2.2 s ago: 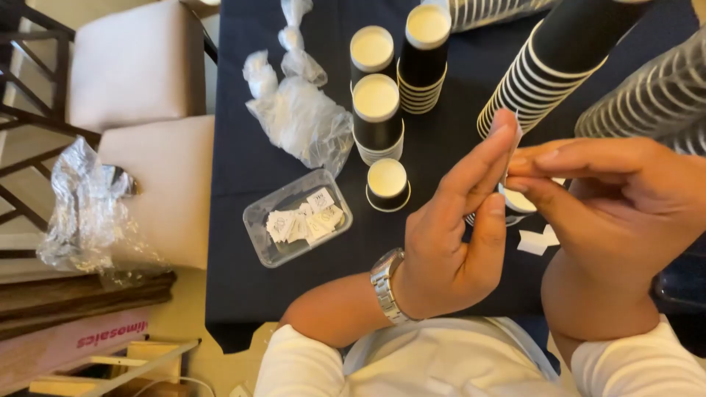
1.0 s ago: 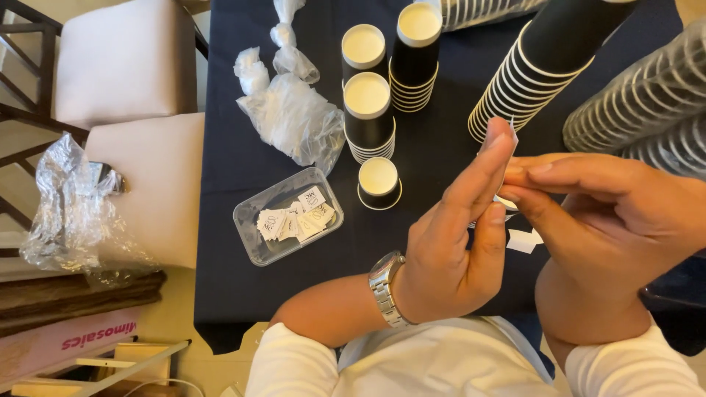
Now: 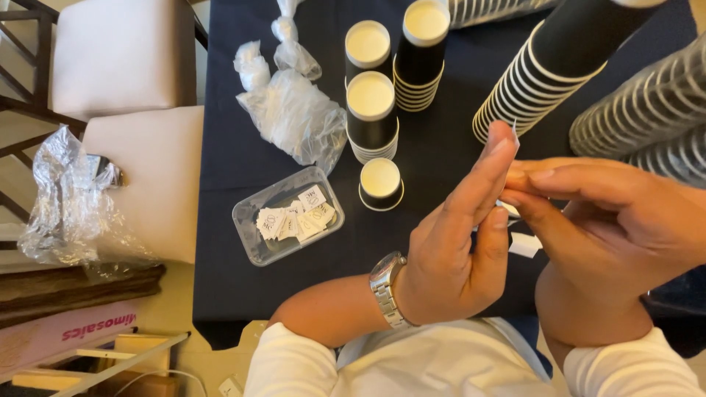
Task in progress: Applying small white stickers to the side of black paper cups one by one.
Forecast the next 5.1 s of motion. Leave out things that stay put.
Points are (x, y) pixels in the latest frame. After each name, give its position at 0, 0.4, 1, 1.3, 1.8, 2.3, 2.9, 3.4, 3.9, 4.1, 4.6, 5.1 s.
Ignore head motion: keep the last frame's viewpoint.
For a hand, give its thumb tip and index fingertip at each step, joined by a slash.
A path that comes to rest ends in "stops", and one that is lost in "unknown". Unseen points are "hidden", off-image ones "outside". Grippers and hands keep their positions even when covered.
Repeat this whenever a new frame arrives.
right hand: (504, 180)/(541, 171) (521, 215)/(544, 181) (507, 189)/(544, 176) (507, 182)/(546, 173) (510, 182)/(543, 170) (506, 183)/(543, 170) (509, 187)/(546, 171) (523, 211)/(542, 172) (526, 215)/(538, 176) (524, 215)/(538, 176) (505, 186)/(547, 172) (499, 192)/(539, 174)

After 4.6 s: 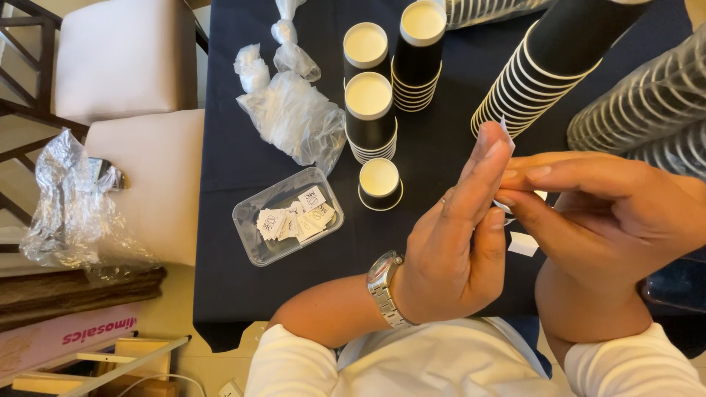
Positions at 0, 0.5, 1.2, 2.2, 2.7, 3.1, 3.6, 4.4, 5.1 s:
small white logo sticker: (509, 137) (506, 140) (505, 140) (503, 140) (502, 136) (500, 128) (480, 120) (325, 197) (329, 204)
left hand: (492, 212)/(493, 151) (491, 216)/(490, 157) (488, 217)/(488, 156) (488, 214)/(486, 153) (484, 210)/(484, 147) (473, 203)/(479, 139) (464, 199)/(459, 133) (339, 247)/(304, 203) (344, 253)/(311, 210)
right hand: (501, 183)/(542, 168) (496, 188)/(534, 170) (495, 180)/(532, 171) (492, 166)/(534, 174) (493, 160)/(529, 168) (493, 161)/(536, 164) (478, 157)/(516, 159) (343, 202)/(352, 196) (346, 215)/(356, 208)

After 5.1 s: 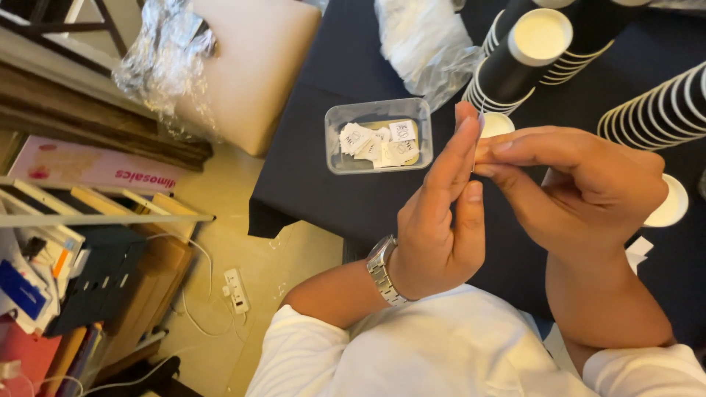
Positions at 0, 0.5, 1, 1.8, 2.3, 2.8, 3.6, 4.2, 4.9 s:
small white logo sticker: (480, 130) (488, 132) (491, 132) (501, 134) stops
left hand: (472, 184)/(465, 126) (477, 187)/(473, 128) (481, 189)/(475, 128) (491, 192)/(485, 132) (492, 191)/(487, 130) (495, 194)/(492, 135) (494, 195)/(489, 134) stops
right hand: (484, 150)/(506, 144) (494, 147)/(512, 146) (490, 152)/(516, 146) (504, 152)/(527, 148) (505, 149)/(529, 150) (507, 155)/(533, 154) stops

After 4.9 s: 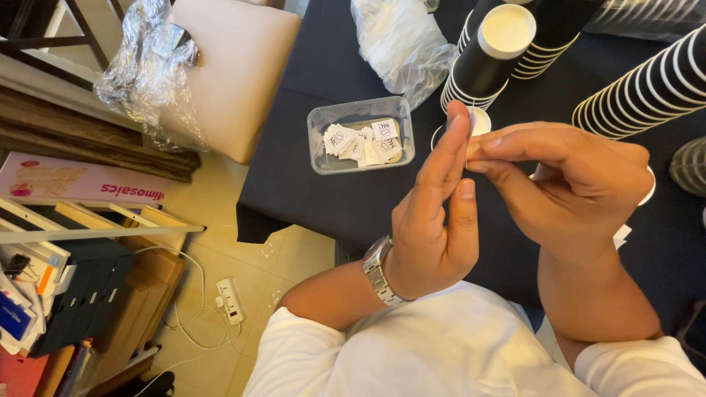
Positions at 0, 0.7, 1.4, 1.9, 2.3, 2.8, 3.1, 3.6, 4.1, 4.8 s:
small white logo sticker: (471, 127) (472, 126) (470, 128) (470, 127) (469, 128) (469, 129) (469, 129) (471, 128) (467, 129) (456, 132)
left hand: (464, 184)/(455, 125) (466, 183)/(457, 125) (464, 185)/(455, 125) (462, 185)/(453, 126) (462, 185)/(453, 126) (462, 185)/(452, 126) (463, 185)/(454, 126) (463, 186)/(454, 127) (459, 187)/(450, 128) (462, 195)/(438, 131)
right hand: (477, 145)/(496, 142) (477, 144)/(497, 142) (474, 150)/(495, 145) (473, 149)/(493, 146) (473, 150)/(493, 146) (472, 152)/(493, 146) (471, 152)/(491, 147) (473, 146)/(492, 142) (469, 154)/(490, 146) (459, 157)/(484, 145)

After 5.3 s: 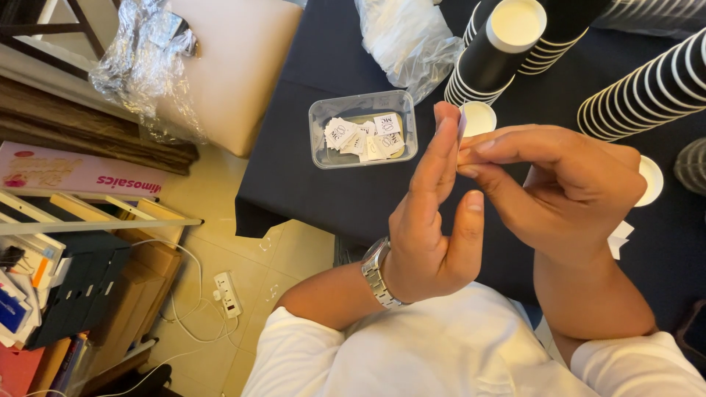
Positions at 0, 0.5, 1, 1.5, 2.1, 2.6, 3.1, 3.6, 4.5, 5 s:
small white logo sticker: (461, 128) (462, 129) (458, 129) (437, 129) (438, 131) (421, 131) (420, 139) (436, 142) (513, 150) (591, 183)
left hand: (472, 196)/(441, 127) (474, 197)/(442, 128) (468, 199)/(437, 130) (450, 197)/(417, 132) (449, 194)/(420, 133) (447, 215)/(406, 144) (404, 178)/(395, 128) (419, 161)/(407, 137) (486, 165)/(471, 150) (582, 188)/(580, 184)
right hand: (466, 154)/(488, 145) (469, 150)/(488, 146) (464, 155)/(481, 149) (441, 158)/(462, 149) (446, 152)/(457, 150) (426, 160)/(453, 145) (414, 162)/(446, 137) (435, 162)/(457, 142) (526, 160)/(530, 161) (597, 199)/(598, 182)

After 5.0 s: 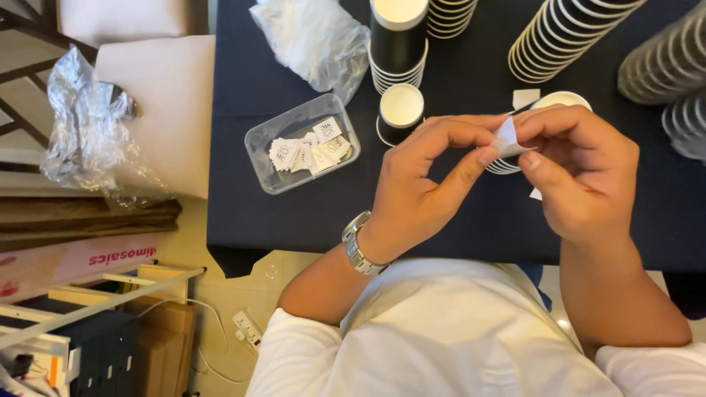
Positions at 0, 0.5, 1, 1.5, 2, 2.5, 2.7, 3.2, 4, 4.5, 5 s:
small white logo sticker: (509, 140) (514, 144) (514, 136) (502, 152) (477, 221) (466, 180) (460, 168) (468, 177) (457, 166) (456, 148) (447, 150)
black paper cup: (399, 114) (399, 114) (399, 114) (399, 114) (399, 114) (406, 117) (422, 111) (439, 128) (441, 125) (435, 132) (433, 134)
left hand: (494, 152)/(494, 146) (500, 151)/(487, 107) (496, 153)/(491, 139) (488, 163)/(489, 155) (469, 215)/(474, 211) (416, 140)/(390, 85) (422, 152)/(379, 115) (424, 170)/(408, 118) (406, 138)/(427, 107) (422, 136)/(439, 122) (417, 136)/(438, 124)
right hand: (524, 152)/(522, 134) (511, 150)/(566, 103) (509, 146)/(578, 96) (500, 158)/(562, 117) (476, 213)/(453, 187) (476, 172)/(465, 173) (470, 162)/(459, 162) (477, 168)/(467, 168) (469, 157)/(463, 155) (467, 142)/(468, 142) (461, 144)/(462, 144)

